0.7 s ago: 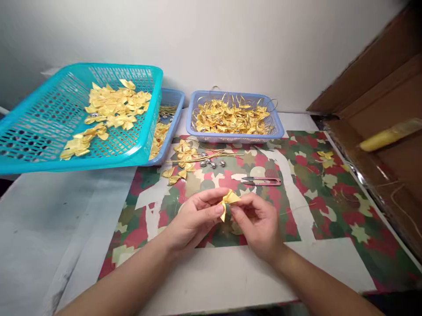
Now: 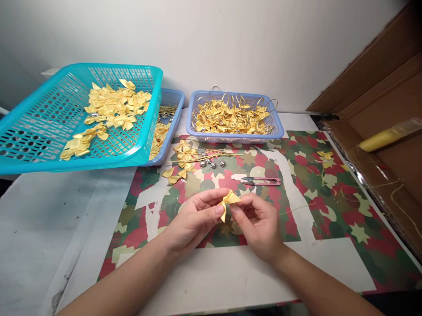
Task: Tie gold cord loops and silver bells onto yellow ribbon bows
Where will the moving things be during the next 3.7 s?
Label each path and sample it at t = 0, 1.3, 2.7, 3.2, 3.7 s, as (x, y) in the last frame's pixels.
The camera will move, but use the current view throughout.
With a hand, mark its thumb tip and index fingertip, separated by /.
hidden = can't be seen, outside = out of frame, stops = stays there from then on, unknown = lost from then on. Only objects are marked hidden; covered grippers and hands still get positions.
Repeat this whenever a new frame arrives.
right hand: (232, 208)/(233, 214) (227, 206)/(226, 213) (230, 200)/(225, 197) (229, 204)/(222, 212) (234, 202)/(227, 200)

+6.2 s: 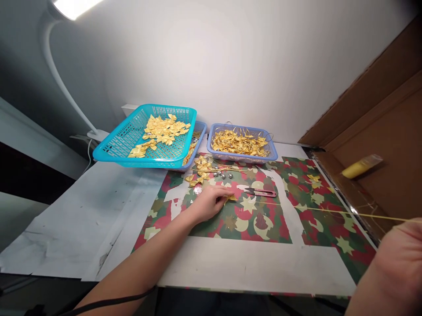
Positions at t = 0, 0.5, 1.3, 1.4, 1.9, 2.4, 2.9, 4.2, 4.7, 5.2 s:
yellow ribbon bow: (230, 198) (228, 194) (228, 194) (228, 194) (228, 194) (228, 194) (228, 194) (224, 193) (231, 197) (235, 201)
small silver bell: (216, 175) (222, 181) (234, 194) (236, 199) (239, 203) (237, 214) hidden (252, 223) stops
gold thread with needle: hidden (314, 206) (242, 214) (243, 216) (242, 217) (240, 219) (239, 216) (268, 213) (245, 212) (239, 210)
left hand: (226, 197)/(237, 197) (217, 186)/(225, 179) (238, 195)/(233, 188) (241, 200)/(235, 191) (242, 205)/(235, 195) (239, 201)/(237, 202) (240, 203)/(238, 203) (222, 194)/(221, 195) (228, 200)/(228, 199) (239, 203)/(236, 204)

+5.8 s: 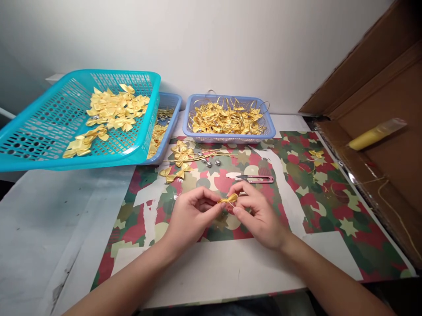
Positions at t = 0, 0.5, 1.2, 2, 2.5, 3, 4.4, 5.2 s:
yellow ribbon bow: (229, 201) (229, 201) (230, 202) (231, 204) (229, 203) (228, 205) (221, 195) (228, 204)
left hand: (226, 204)/(221, 205) (223, 206)/(220, 210) (221, 209)/(221, 216) (223, 217)/(228, 227) (222, 208)/(223, 211) (222, 211)/(220, 219) (221, 199)/(214, 200) (221, 209)/(224, 213)
right hand: (235, 208)/(247, 222) (235, 210)/(246, 224) (234, 211)/(240, 226) (233, 209)/(241, 227) (234, 208)/(236, 226) (232, 210)/(233, 227) (236, 203)/(226, 200) (238, 210)/(243, 226)

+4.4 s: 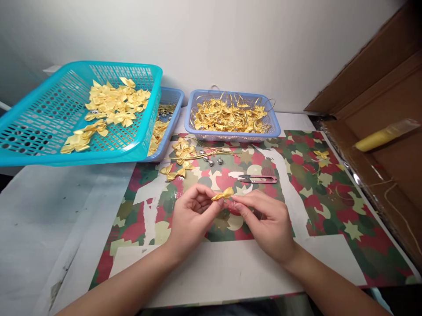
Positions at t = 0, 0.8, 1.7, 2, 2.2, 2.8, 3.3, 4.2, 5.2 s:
yellow ribbon bow: (223, 195) (231, 205) (232, 208) (233, 211) (233, 214) (234, 217) (230, 210) (232, 207) (228, 198)
gold thread with needle: (231, 203) hidden hidden hidden hidden hidden hidden hidden (261, 195)
left hand: (223, 199)/(216, 201) (223, 210)/(226, 214) (224, 211)/(229, 218) (229, 219)/(234, 225) (229, 221)/(235, 228) (229, 222)/(233, 232) (222, 214)/(222, 220) (223, 209)/(223, 219) (217, 198)/(222, 207)
right hand: (238, 204)/(229, 200) (240, 211)/(246, 228) (240, 212)/(250, 228) (242, 214)/(245, 232) (242, 217)/(242, 234) (242, 219)/(241, 233) (231, 228)/(238, 214) (229, 216)/(227, 205) (307, 183)/(307, 187)

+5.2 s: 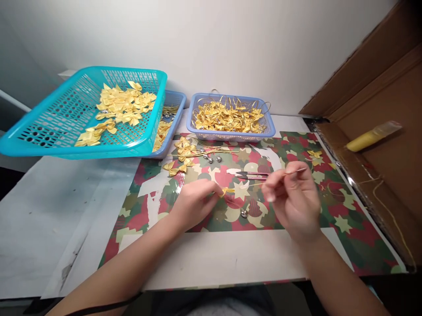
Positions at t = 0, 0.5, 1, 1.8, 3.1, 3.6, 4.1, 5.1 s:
yellow ribbon bow: (226, 190) (224, 192) (221, 202) (218, 193) (228, 214) (229, 208) (225, 193) (225, 191)
small silver bell: (243, 213) (228, 195) (219, 199) hidden (229, 217) (227, 209) (224, 196) (225, 195)
gold thread with needle: (254, 184) hidden hidden (270, 171) (270, 184) (270, 181) (242, 189) (238, 191)
left hand: (215, 191)/(219, 199) (223, 192)/(226, 194) (220, 201)/(223, 199) (218, 187)/(226, 184) (231, 223)/(224, 211) (231, 210)/(234, 210) (229, 196)/(232, 194) (227, 195)/(233, 190)

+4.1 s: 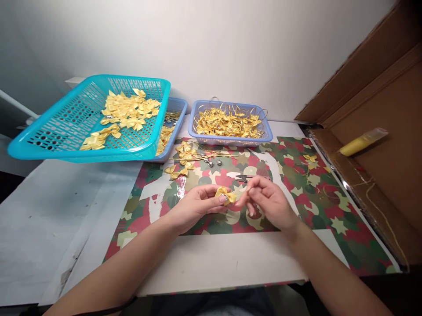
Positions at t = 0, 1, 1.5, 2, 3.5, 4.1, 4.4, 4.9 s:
yellow ribbon bow: (226, 195) (226, 193) (226, 197) (224, 213) (234, 235) (236, 221) (235, 222) (228, 222)
small silver bell: (225, 198) (225, 198) (225, 200) (224, 215) hidden hidden hidden hidden
gold thread with needle: (243, 190) (239, 193) (251, 188) (257, 188) hidden (226, 172) (223, 201) (223, 201)
left hand: (229, 198)/(232, 197) (228, 197)/(233, 193) (227, 201)/(230, 197) (226, 223)/(230, 214) (235, 243)/(231, 231) (233, 219)/(229, 221) (240, 228)/(233, 219) (214, 189)/(214, 185)
right hand: (251, 187)/(252, 192) (244, 195)/(242, 201) (269, 166)/(270, 171) (284, 159)/(291, 166) unknown

